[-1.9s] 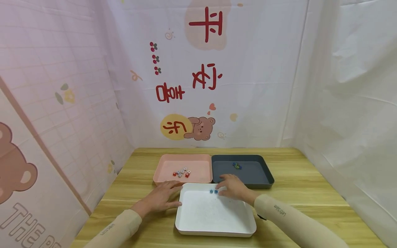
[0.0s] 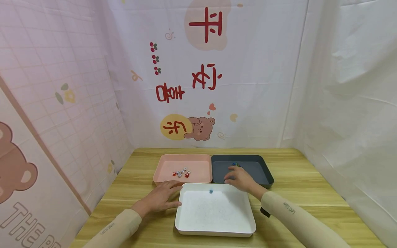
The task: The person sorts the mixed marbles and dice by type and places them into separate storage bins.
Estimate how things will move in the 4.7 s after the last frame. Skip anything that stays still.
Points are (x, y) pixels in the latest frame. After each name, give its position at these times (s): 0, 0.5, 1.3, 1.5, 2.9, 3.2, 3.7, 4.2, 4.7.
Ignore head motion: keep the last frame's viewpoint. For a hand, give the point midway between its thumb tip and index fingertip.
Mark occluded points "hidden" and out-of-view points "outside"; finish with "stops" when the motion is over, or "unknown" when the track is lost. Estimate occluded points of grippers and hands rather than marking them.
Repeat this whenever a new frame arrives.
blue glass marble: hidden hidden hidden (242, 169) (229, 163) (229, 163) hidden hidden hidden
right hand: (226, 183) (234, 174) (241, 171) (243, 170) (225, 179) (219, 186) (214, 193) stops

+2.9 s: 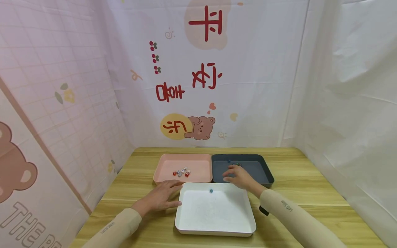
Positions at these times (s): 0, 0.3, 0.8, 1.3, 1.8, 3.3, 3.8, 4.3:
right hand: (225, 179) (220, 185) (214, 193) (214, 196) (215, 196) (232, 180) (238, 175) unknown

